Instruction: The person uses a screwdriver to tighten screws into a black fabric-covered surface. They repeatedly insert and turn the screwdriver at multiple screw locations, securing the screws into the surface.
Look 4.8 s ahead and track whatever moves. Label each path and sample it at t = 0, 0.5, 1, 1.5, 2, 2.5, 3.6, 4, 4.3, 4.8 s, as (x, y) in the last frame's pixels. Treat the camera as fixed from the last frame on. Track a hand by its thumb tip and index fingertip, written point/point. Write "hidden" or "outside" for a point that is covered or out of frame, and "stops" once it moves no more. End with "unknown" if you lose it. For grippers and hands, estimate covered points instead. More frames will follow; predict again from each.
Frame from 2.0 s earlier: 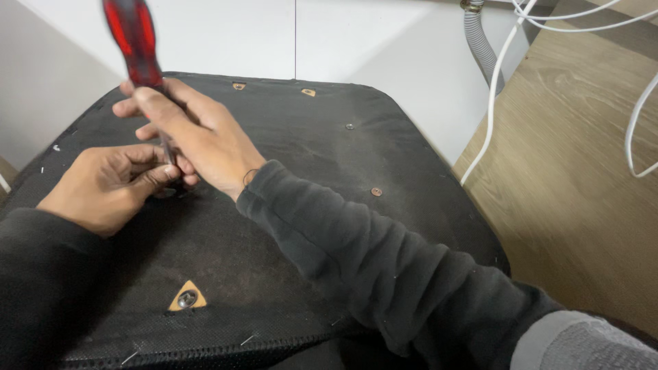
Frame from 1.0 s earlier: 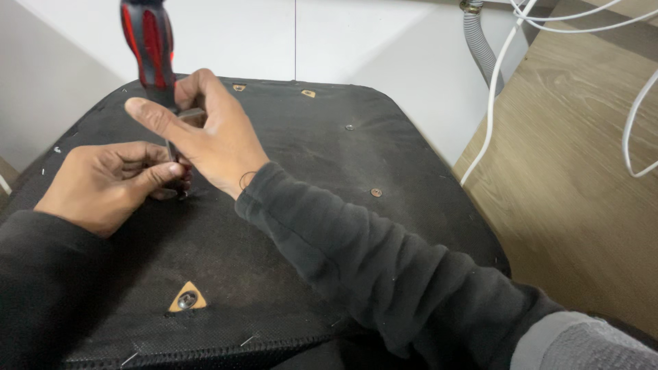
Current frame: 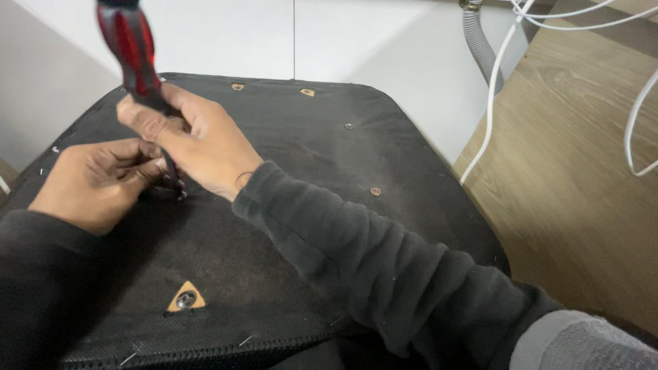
red and black screwdriver: (145, 86) (144, 79) (140, 87) (145, 84) (149, 88) (141, 83) (247, 72) (263, 105) (247, 101) (220, 62)
small metal screw: (182, 196) (183, 196) (184, 196) (184, 194) (184, 195) (182, 190) (171, 169) (167, 163) (170, 107) hidden
left hand: (161, 167)/(171, 161) (170, 166)/(185, 167) (172, 169)/(187, 167) (168, 163)/(181, 160) (170, 165)/(185, 164) (164, 166)/(176, 159) (174, 181)/(164, 163) (158, 167)/(160, 163) (171, 110)/(167, 103) (170, 109)/(188, 116)
right hand: (128, 115)/(134, 111) (160, 101)/(134, 96) (137, 114)/(151, 93) (144, 105)/(133, 96) (152, 106)/(114, 95) (142, 107)/(125, 102) (232, 69)/(224, 65) (266, 91)/(250, 101) (238, 92)/(233, 100) (205, 62)/(213, 53)

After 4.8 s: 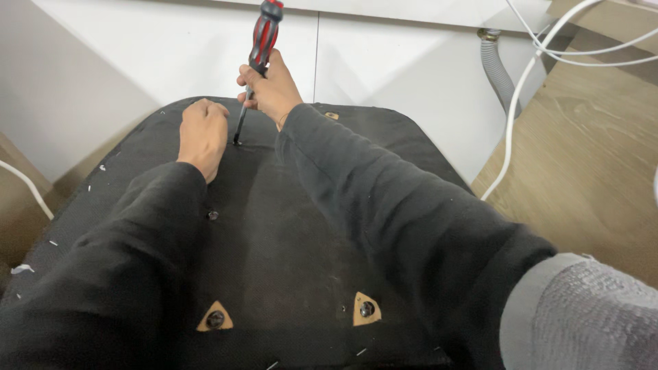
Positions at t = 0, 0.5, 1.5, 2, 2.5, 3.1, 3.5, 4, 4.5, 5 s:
red and black screwdriver: (257, 68) (254, 63) (248, 51) (245, 55) (245, 55) (241, 51) (244, 51) (246, 53) (249, 52) (242, 49)
small metal screw: (236, 143) (238, 143) (249, 138) (247, 137) (248, 137) (244, 135) (241, 133) stops
left hand: (211, 107)/(225, 115) (207, 104)/(226, 109) (250, 109)/(256, 114) (249, 106)/(246, 106) (251, 109)/(244, 112) (241, 120)/(245, 109) (242, 110)/(245, 105) (245, 107)/(247, 109) (247, 108)/(245, 105) (248, 103)/(247, 106)
right hand: (244, 67)/(251, 61) (242, 63)/(250, 53) (243, 57)/(247, 42) (236, 63)/(245, 54) (241, 64)/(246, 58) (237, 61)/(229, 62) (248, 54)/(238, 52) (249, 57)/(240, 53) (247, 55)/(245, 55) (240, 52)/(230, 50)

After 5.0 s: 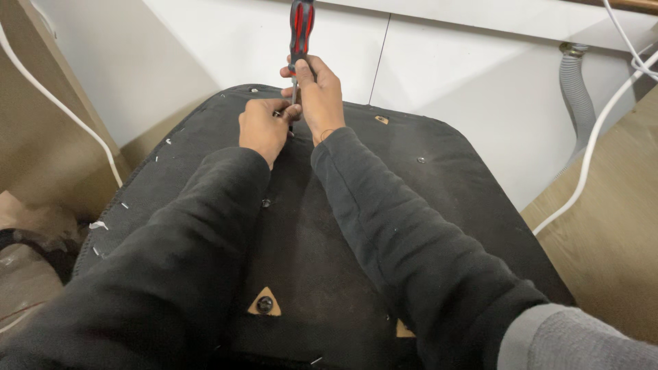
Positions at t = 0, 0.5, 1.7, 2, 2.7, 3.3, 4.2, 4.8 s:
right hand: (297, 58)/(287, 56) (299, 63)/(300, 62) (309, 67)/(307, 57) (302, 67)/(300, 61) (298, 72)/(307, 65) (305, 64)/(294, 65) (300, 74)/(300, 65) (303, 68)/(307, 61)

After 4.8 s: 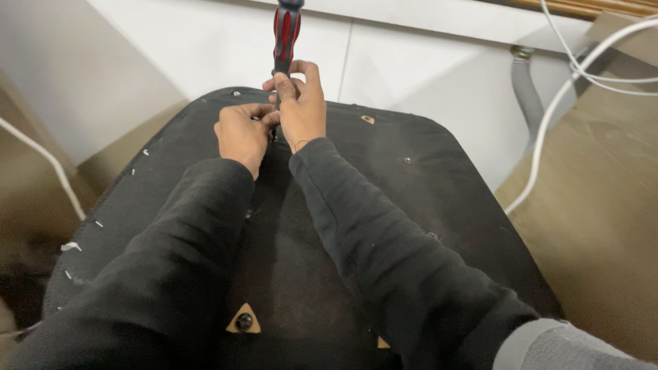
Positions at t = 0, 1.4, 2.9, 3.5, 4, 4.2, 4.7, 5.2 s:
red and black screwdriver: (282, 67) (321, 69) (312, 63) (303, 66) (300, 66) (307, 66) (298, 64) (296, 69)
small metal screw: (275, 141) hidden hidden (301, 143) stops
left hand: (278, 113)/(273, 112) (301, 114)/(297, 108) (305, 112)/(303, 108) (301, 113)/(299, 114) (298, 114)/(298, 112) (302, 112)/(302, 110) (299, 109)/(297, 107) (298, 114)/(295, 111)
right hand: (278, 75)/(281, 67) (310, 76)/(314, 75) (309, 71)/(302, 67) (290, 76)/(301, 69) (292, 76)/(302, 66) (302, 73)/(297, 71) (295, 79)/(304, 70) (290, 82)/(299, 69)

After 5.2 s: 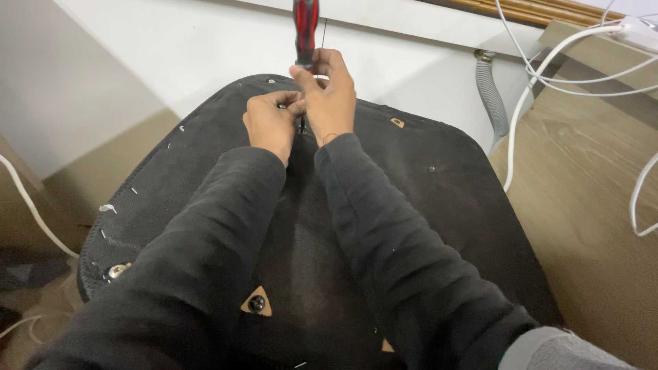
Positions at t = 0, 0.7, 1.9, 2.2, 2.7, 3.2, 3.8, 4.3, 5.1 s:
red and black screwdriver: (304, 57) (314, 56) (285, 85) (286, 87) (287, 89) (292, 103) (289, 108) (318, 103) (292, 99)
left hand: (305, 101)/(301, 98) (309, 100)/(305, 94) (282, 94)/(287, 115) (282, 95)/(286, 116) (282, 97)/(285, 118) (281, 104)/(277, 120) (261, 111)/(257, 118) (284, 97)/(294, 104) (275, 122)/(287, 103)
right hand: (299, 69)/(308, 57) (314, 62)/(309, 53) (302, 121)/(297, 112) (309, 127)/(300, 121) (299, 124)/(301, 120) (301, 126)/(306, 127) (293, 125)/(295, 122) (317, 127)/(301, 114) (304, 124)/(298, 117)

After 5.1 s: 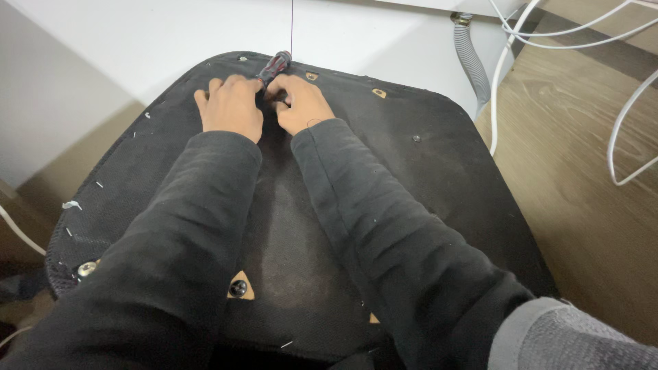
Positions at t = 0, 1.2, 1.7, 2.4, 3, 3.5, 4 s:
left hand: (248, 105)/(258, 84) (257, 92)/(259, 89) stops
right hand: (279, 105)/(271, 97) (278, 99)/(271, 91) (278, 98)/(272, 90) (271, 103)/(280, 87) (272, 105)/(286, 99) (281, 103)/(269, 84) (274, 103)/(283, 101)

